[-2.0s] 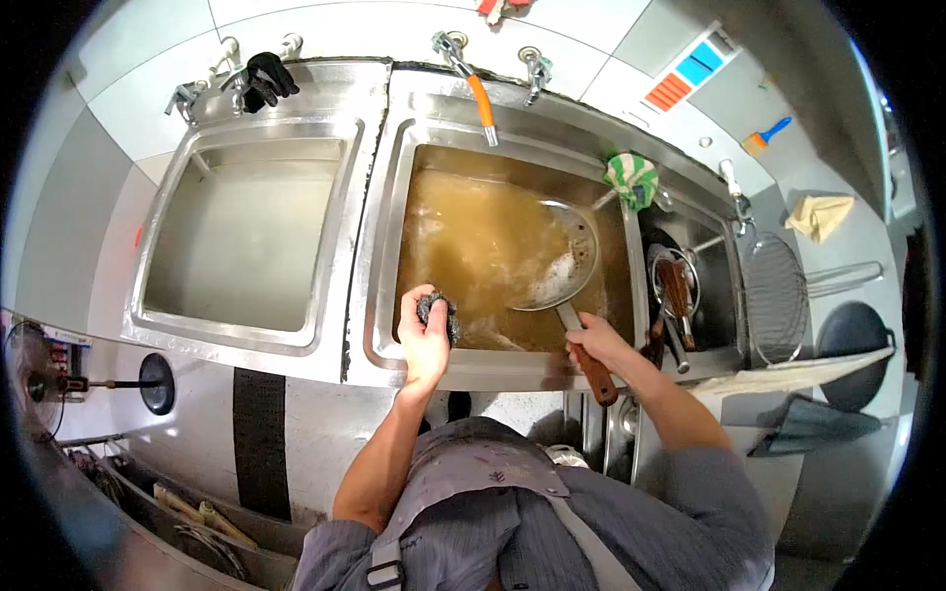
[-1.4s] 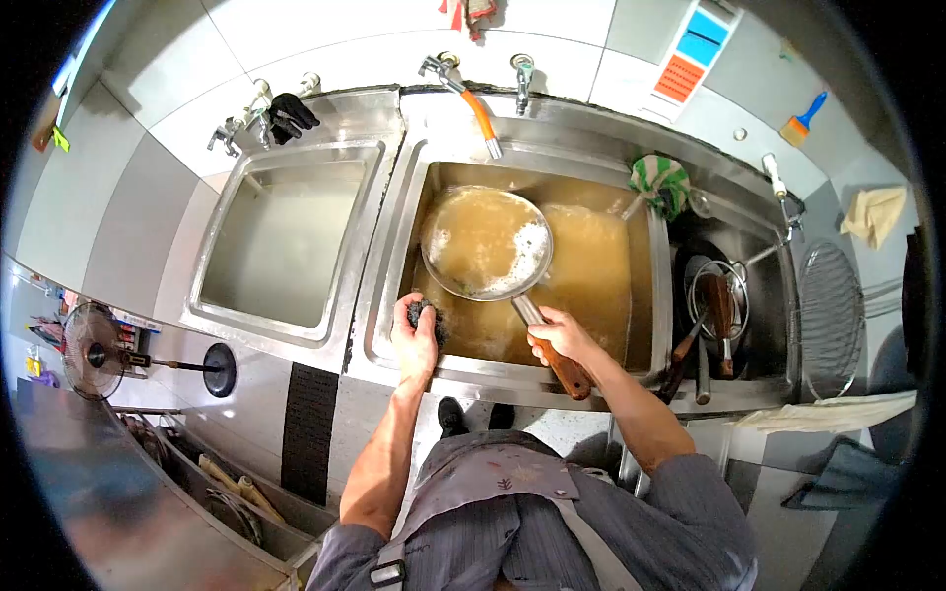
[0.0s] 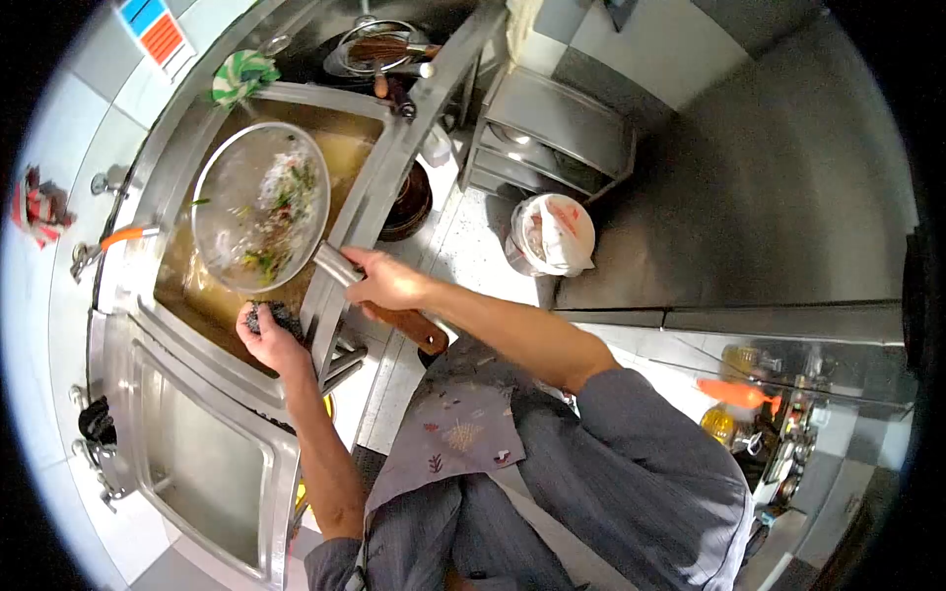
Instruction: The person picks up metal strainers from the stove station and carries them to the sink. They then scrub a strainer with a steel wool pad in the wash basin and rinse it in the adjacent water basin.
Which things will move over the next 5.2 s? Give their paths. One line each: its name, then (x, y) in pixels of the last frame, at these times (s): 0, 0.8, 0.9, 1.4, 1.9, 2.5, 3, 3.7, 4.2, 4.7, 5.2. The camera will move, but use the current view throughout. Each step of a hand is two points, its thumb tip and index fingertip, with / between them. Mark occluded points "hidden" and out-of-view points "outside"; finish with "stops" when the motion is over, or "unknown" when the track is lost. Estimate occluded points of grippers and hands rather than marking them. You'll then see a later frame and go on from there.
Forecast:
metal mesh strainer with wooden handle: (262, 210) (525, 136) (578, 146) (560, 230) (552, 234) (568, 228) (590, 191) (212, 158) (230, 174) (267, 185) (258, 266)
steel wool pad: (275, 321) (269, 325) (273, 325) (256, 338) (244, 349) (252, 343) (272, 325) (271, 326) (263, 329) (257, 336) (245, 357)
left hand: (261, 306)/(252, 304) (257, 308)/(249, 309) (257, 308)/(250, 308) (238, 323)/(231, 314) (223, 332)/(218, 318) (233, 321)/(228, 314) (255, 308)/(248, 307) (262, 316)/(256, 312) (256, 322)/(248, 321) (248, 327)/(241, 328) (235, 353)/(227, 357)
right hand: (350, 295)/(339, 257) (584, 316)/(584, 255) (605, 301)/(617, 254) (568, 287)/(576, 285) (552, 291)/(559, 294) (561, 295)/(567, 300) (579, 300)/(574, 303) (364, 145)/(343, 115) (288, 96)/(281, 95) (283, 67)/(285, 67) (304, 196)/(312, 186)

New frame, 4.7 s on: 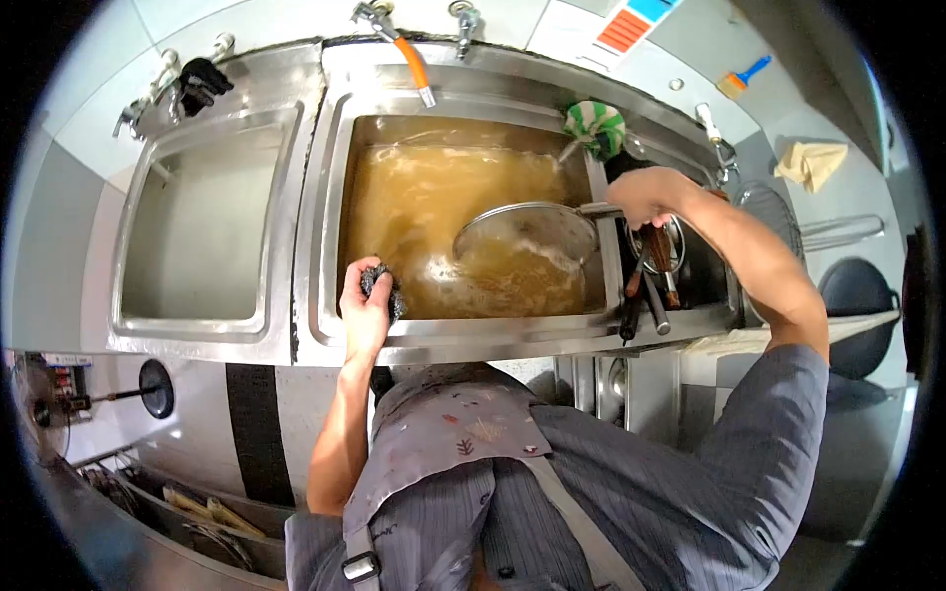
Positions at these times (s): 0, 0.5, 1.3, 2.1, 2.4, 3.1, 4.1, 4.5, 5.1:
metal mesh strainer with wooden handle: (528, 236) (441, 250) (467, 202) (529, 186) (513, 195) (412, 195) (532, 126) (492, 171) (523, 223)
steel wool pad: (381, 290) (357, 290) (371, 289) (376, 291) (377, 290) (373, 291) stops
left hand: (386, 276)/(380, 266) (357, 276)/(347, 266) (369, 276)/(360, 265) (383, 279)/(377, 268) (383, 279)/(377, 268) (379, 279)/(373, 267) (377, 279)/(371, 266) (376, 277)/(369, 267) (372, 277)/(363, 267)
right hand: (646, 215)/(645, 213) (530, 280)/(541, 282) (545, 307)/(543, 308) (550, 286)/(558, 283) (514, 290)/(521, 294) (443, 276)/(443, 283) (629, 236)/(634, 223) (593, 166)/(591, 162) (633, 185)/(634, 188)

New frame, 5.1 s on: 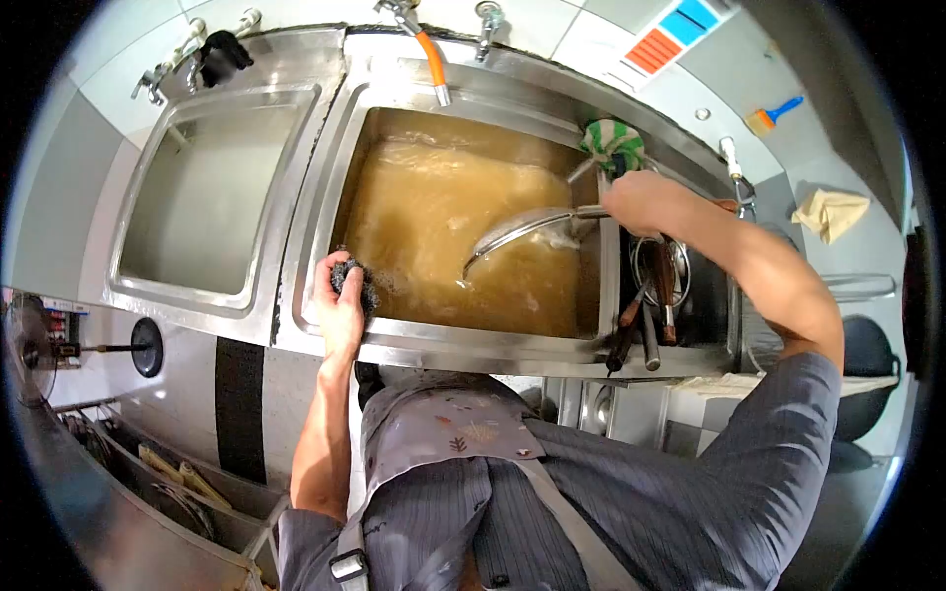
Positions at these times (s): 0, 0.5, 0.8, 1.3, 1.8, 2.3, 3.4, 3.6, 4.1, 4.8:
metal mesh strainer with wooden handle: (520, 236) (485, 257) (414, 251) (422, 223) (554, 213) (512, 206) (442, 185) (468, 198) (527, 157) (512, 232)
steel wool pad: (353, 282) (337, 284) (332, 282) (340, 284) (352, 285) (356, 290) (360, 288) (359, 288) (358, 288) (348, 286)
left hand: (357, 271)/(350, 259) (336, 273)/(327, 263) (331, 272)/(322, 261) (338, 271)/(329, 258) (356, 273)/(349, 258) (364, 278)/(359, 264) (366, 277)/(360, 262) (365, 277)/(360, 263) (362, 277)/(356, 262) (351, 275)/(345, 260)
right hand: (640, 211)/(641, 214) (591, 286)/(604, 281) (498, 310)/(507, 310) (500, 331)/(501, 333) (536, 333)/(541, 340) (488, 306)/(501, 306) (475, 314)/(468, 309) (506, 329)/(499, 320) (637, 243)/(640, 227) (640, 212)/(635, 217)

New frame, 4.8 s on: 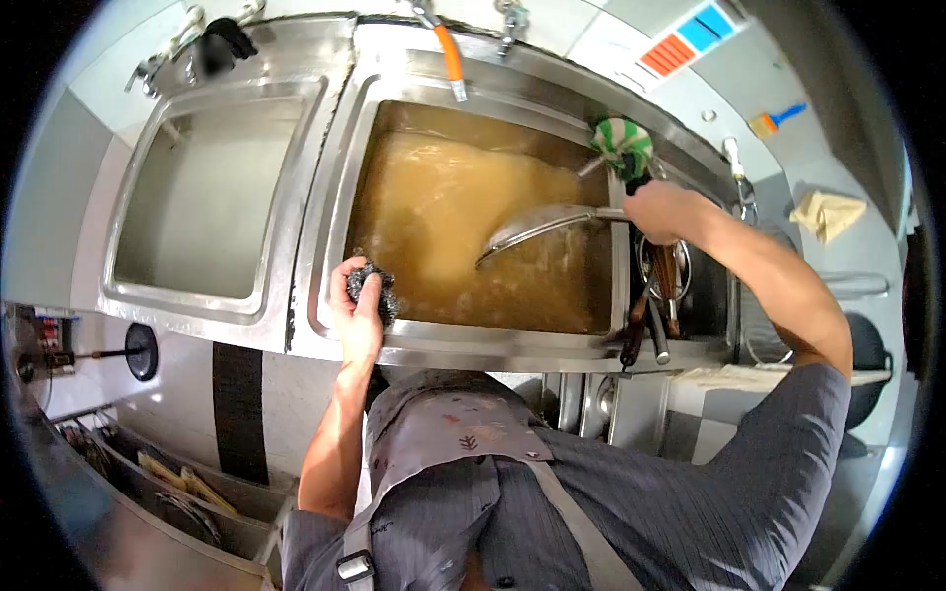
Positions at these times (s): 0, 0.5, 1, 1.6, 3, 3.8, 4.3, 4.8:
metal mesh strainer with wooden handle: (532, 232) (501, 257) (429, 239) (523, 203) (439, 206) (502, 219) (588, 299) (666, 516)
steel wool pad: (371, 290) (363, 291) (361, 289) (378, 292) (379, 297) (387, 295) (408, 310) (410, 320)
left hand: (374, 277)/(367, 262) (365, 278)/(354, 263) (363, 275)/(352, 261) (384, 279)/(378, 264) (385, 284)/(379, 270) (393, 282)/(388, 269) (418, 298)/(419, 286) (426, 303)/(425, 288)
right hand: (658, 215)/(652, 219) (611, 295)/(623, 293) (493, 321)/(490, 333) (547, 333)/(542, 338) (482, 299)/(471, 303) (522, 365)/(510, 352) (523, 435)/(516, 412) (563, 554)/(567, 549)

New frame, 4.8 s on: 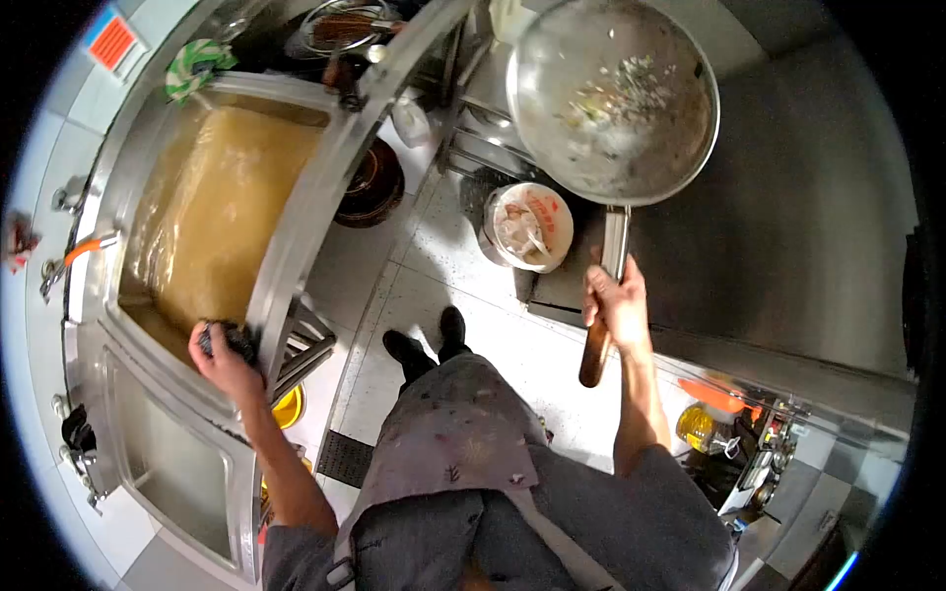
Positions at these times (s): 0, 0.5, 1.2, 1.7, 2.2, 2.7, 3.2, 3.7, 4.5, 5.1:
metal mesh strainer with wooden handle: (613, 103) (550, 215) (540, 227) (545, 188) (411, 66) (172, 217) (199, 183) (223, 216) (166, 261) (201, 155)
steel wool pad: (229, 343) (218, 356) (206, 366) (229, 344) (226, 337) (216, 342) (210, 347) (208, 354) stops
left hand: (215, 326)/(206, 322) (200, 342)/(193, 335) (187, 350)/(181, 341) (213, 328)/(202, 324) (217, 328)/(207, 325) (214, 331)/(207, 330) (204, 336)/(198, 339) (204, 343)/(196, 347) (197, 352)/(189, 356) (202, 346)/(192, 348)
right hand: (591, 267)/(594, 256) (547, 284)/(556, 290) (539, 291)/(550, 296) (547, 302)/(545, 306) (468, 251)/(457, 223) (223, 130)/(204, 124) (247, 94)/(241, 91) (276, 107)/(275, 96) (240, 217)/(251, 230) (276, 179)/(286, 165)

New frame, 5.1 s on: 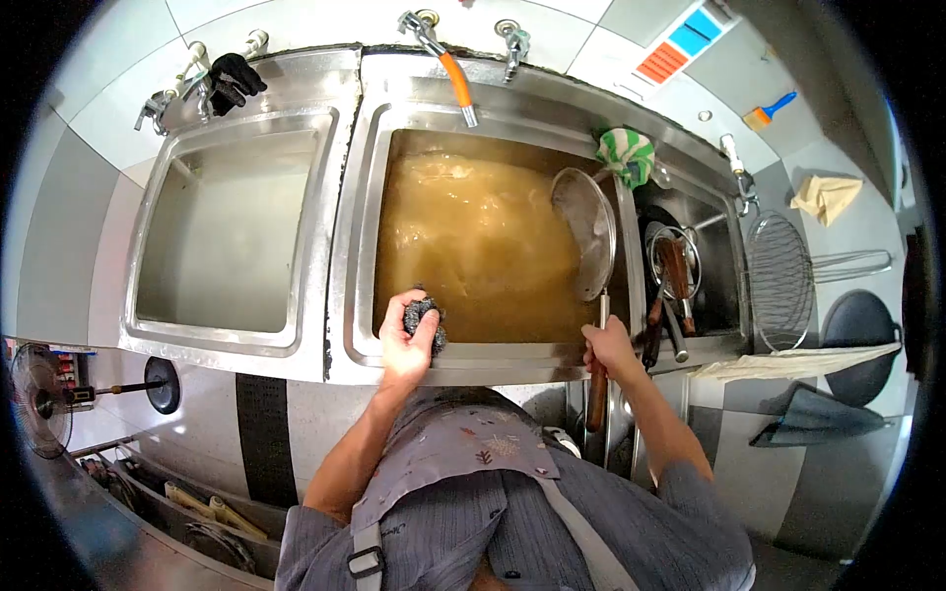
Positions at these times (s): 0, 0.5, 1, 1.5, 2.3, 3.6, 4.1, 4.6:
metal mesh strainer with wooden handle: (585, 235) (546, 239) (520, 245) (457, 230) (601, 249) (469, 218) (558, 180) (563, 197)
left hand: (433, 313)/(424, 300) (433, 314)/(424, 299) (429, 313)/(420, 299) (429, 310)/(420, 299) (441, 314)/(433, 302) (423, 308)/(410, 296) (423, 307)/(412, 294) (416, 304)/(403, 294)
right hand: (586, 328)/(597, 331) (553, 328)/(563, 333) (543, 324)/(544, 331) (510, 308)/(501, 312) (574, 329)/(572, 335) (514, 312)/(506, 315) (635, 276)/(640, 271) (657, 184)/(652, 183)

